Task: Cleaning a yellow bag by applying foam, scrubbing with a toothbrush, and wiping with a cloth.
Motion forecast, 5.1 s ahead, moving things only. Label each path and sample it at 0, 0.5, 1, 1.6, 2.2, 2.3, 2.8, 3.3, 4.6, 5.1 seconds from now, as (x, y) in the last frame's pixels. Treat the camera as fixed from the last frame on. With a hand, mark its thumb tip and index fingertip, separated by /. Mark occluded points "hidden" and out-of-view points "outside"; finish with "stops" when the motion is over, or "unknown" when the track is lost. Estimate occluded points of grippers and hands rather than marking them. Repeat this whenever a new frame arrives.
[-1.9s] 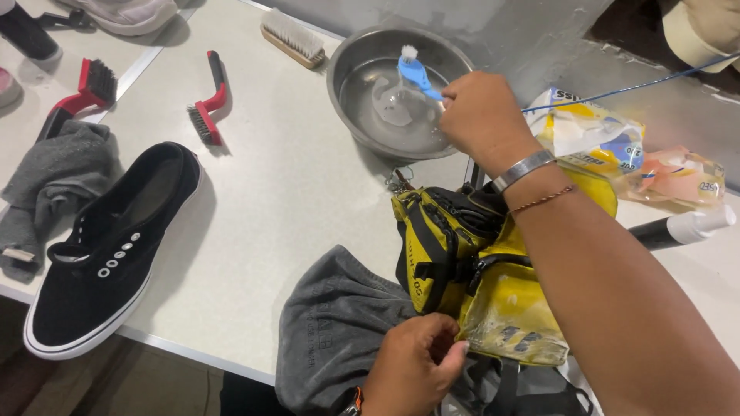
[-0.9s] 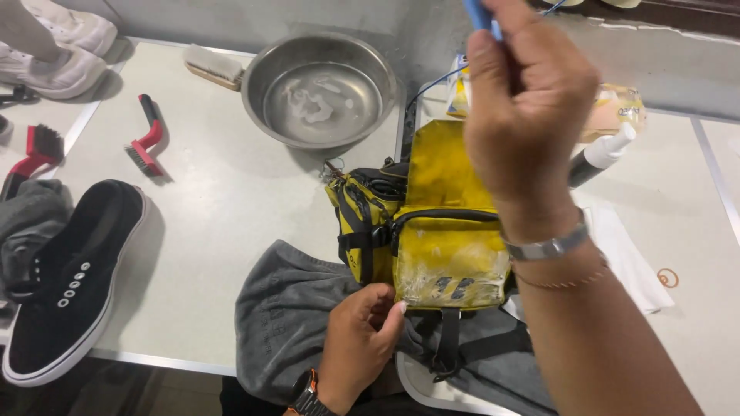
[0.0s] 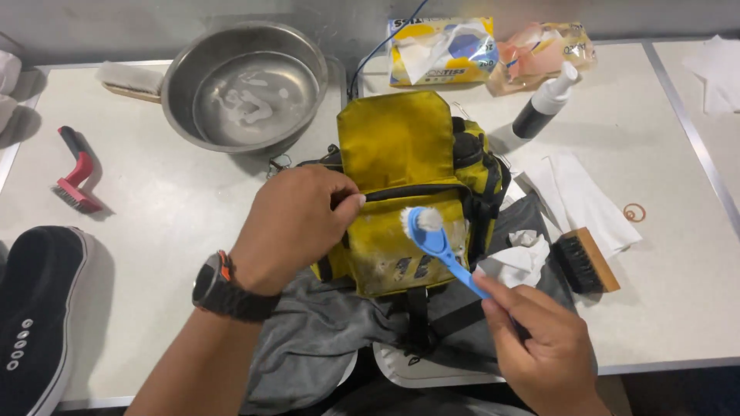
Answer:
blue scrubbing toothbrush: (449, 257) (428, 239) (451, 242) (476, 219) (462, 225) (421, 252) (404, 240) (381, 247) (480, 258) (449, 265)
left hand: (360, 197)/(350, 215) (359, 193)/(345, 221) (361, 197)/(344, 222) (363, 191)/(348, 219) (362, 192)/(354, 218) (361, 195)/(355, 217) (364, 198)/(364, 208) (353, 202)/(358, 213) stops
right hand: (489, 304)/(478, 274) (467, 276)/(448, 250) (497, 280)/(476, 251) (517, 261)/(499, 237) (499, 272)/(479, 245) (474, 294)/(445, 263) (450, 276)/(426, 256) (436, 279)/(406, 252) (539, 286)/(508, 265) (502, 292)/(469, 270)

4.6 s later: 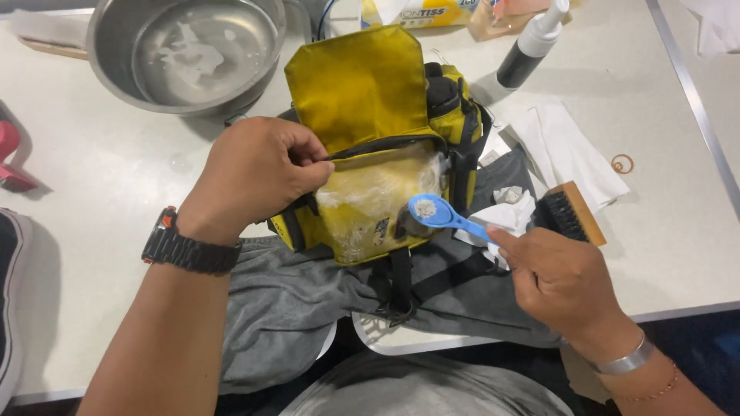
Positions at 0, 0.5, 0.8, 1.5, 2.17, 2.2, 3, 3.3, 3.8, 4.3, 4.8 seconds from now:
blue scrubbing toothbrush: (459, 221) (426, 230) (416, 211) (382, 251) (402, 175) (407, 194) (454, 186) (461, 195) (451, 172) (430, 213) (459, 233)
right hand: (521, 246)/(488, 226) (483, 255)/(447, 234) (466, 244)/(438, 221) (448, 249)/(404, 243) (463, 204)/(441, 201) (459, 202)/(448, 202) (512, 200)/(480, 183) (518, 205)/(484, 195) (504, 191)/(483, 173) (477, 242)/(458, 241) (498, 274)/(479, 247)

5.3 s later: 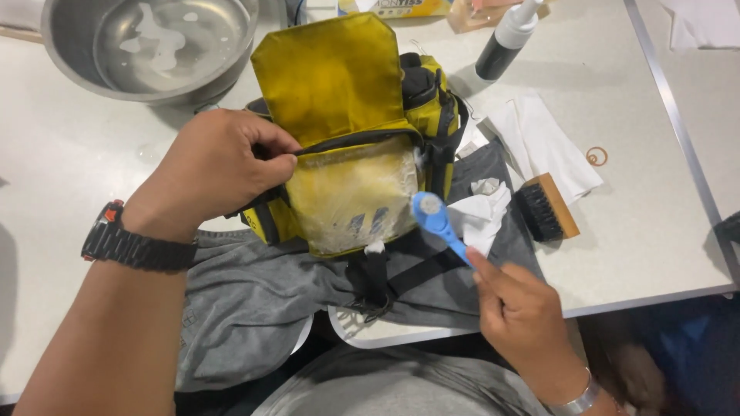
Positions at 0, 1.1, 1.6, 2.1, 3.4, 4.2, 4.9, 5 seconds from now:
blue scrubbing toothbrush: (450, 237) (390, 235) (337, 213) (363, 220) (389, 256) (434, 212) (455, 218) (458, 218)
left hand: (291, 159)/(300, 159) (288, 154)/(298, 163) (248, 146)/(302, 157) (284, 152)/(300, 168) stops
right hand: (480, 280)/(469, 250) (452, 276)/(414, 241) (400, 240)/(359, 212) (442, 240)/(381, 214) (467, 279)/(410, 254) (492, 229)/(461, 215) (497, 231)/(473, 213) (501, 228)/(480, 212)

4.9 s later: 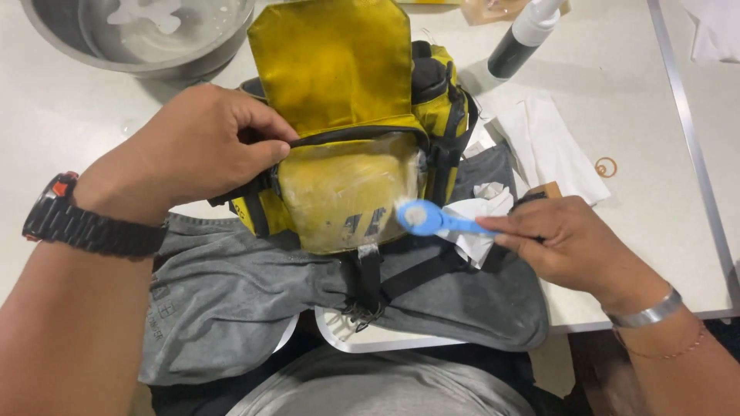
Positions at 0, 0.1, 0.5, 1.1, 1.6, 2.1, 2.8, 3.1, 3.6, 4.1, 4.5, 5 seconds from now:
blue scrubbing toothbrush: (456, 223) (459, 224) (453, 173) (435, 172) (380, 171) (342, 181) (410, 164) (392, 175) (372, 214) (374, 213) (428, 192) (411, 159)
left hand: (283, 146)/(294, 147) (283, 144)/(295, 148) (286, 142)/(296, 147) (286, 138)/(302, 144) (272, 139)/(302, 148) (245, 149)/(303, 160) (249, 144)/(303, 143) (278, 165)/(301, 150) (273, 162)/(301, 143) (265, 163)/(300, 146) stops
right hand: (499, 240)/(475, 220) (503, 238)/(482, 220) (496, 201)/(482, 180) (484, 206)/(460, 185) (438, 215)/(405, 181) (409, 228)/(370, 186) (453, 214)/(427, 179) (433, 233)/(407, 192) (408, 255)/(389, 226) (425, 250)/(396, 246) (472, 237)/(452, 242) (445, 132)/(458, 126)

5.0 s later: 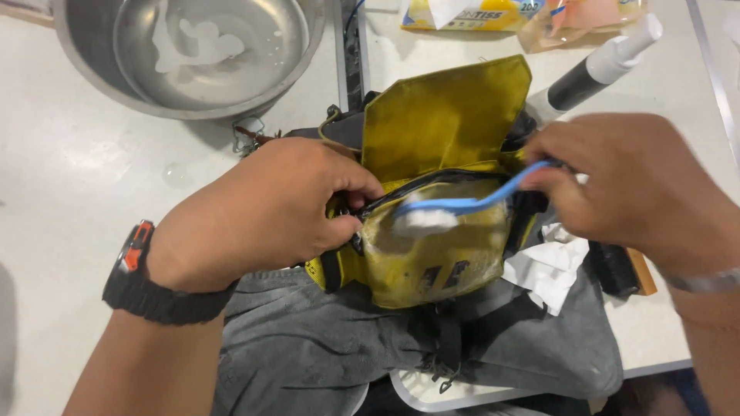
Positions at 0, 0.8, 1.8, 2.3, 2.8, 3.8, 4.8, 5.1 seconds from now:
blue scrubbing toothbrush: (483, 203) (506, 185) (446, 248) (443, 257) (453, 235) (462, 228) (502, 245) (502, 281)
left hand: (346, 217)/(377, 196) (344, 218)/(376, 199) (380, 201)/(374, 226) (375, 194)/(370, 221) (373, 202)/(370, 217) (376, 193)/(378, 215) (373, 196)/(374, 220) (373, 195)/(370, 220)
right hand: (525, 178)/(537, 171) (561, 155)/(563, 176) (504, 302)/(473, 271) (496, 307)/(473, 276) (492, 298)/(473, 250) (499, 284)/(482, 241) (533, 292)/(523, 259) (530, 328)/(522, 299)

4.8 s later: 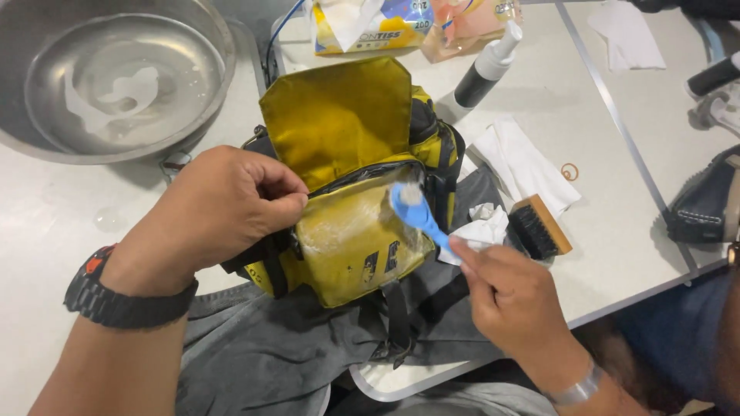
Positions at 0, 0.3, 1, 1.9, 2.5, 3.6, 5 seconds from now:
blue scrubbing toothbrush: (434, 230) (443, 264) (441, 258) (454, 278) (367, 274) (415, 248) (433, 255)
right hand: (468, 267)/(451, 239) (474, 301)/(461, 276) (473, 292)/(459, 266) (491, 319)/(470, 287) (447, 306)/(390, 272) (464, 262)/(441, 246) (475, 273)/(465, 288)

